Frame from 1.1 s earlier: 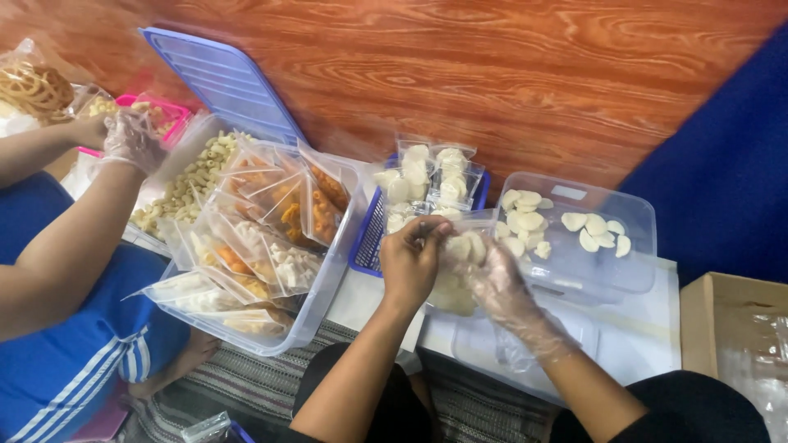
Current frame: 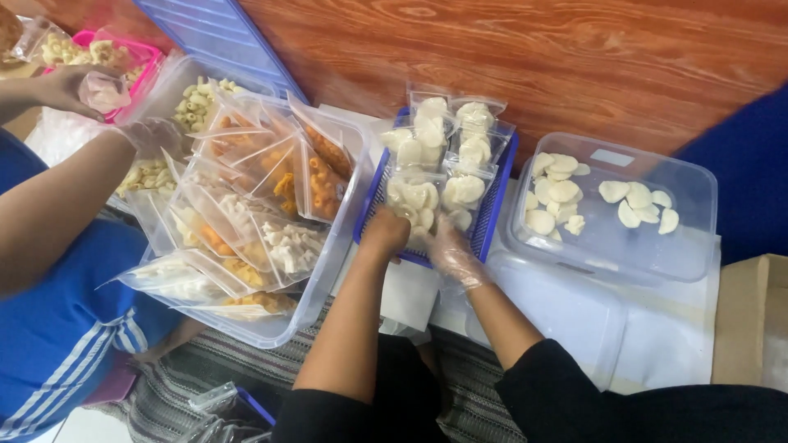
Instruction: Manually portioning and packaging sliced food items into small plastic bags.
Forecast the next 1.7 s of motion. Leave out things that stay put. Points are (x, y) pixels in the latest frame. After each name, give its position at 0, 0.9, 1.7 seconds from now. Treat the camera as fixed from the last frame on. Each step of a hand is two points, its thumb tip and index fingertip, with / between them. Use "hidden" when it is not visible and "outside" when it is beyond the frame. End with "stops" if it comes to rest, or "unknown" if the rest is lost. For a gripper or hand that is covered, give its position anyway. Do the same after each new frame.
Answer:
small plastic bag of white slices: (412, 207) (411, 172) (405, 190)
left hand: (410, 227)/(395, 216) (425, 193)/(395, 171) (431, 215)/(410, 224)
right hand: (417, 226)/(425, 214) (436, 209)/(438, 200) (456, 239)/(458, 240)

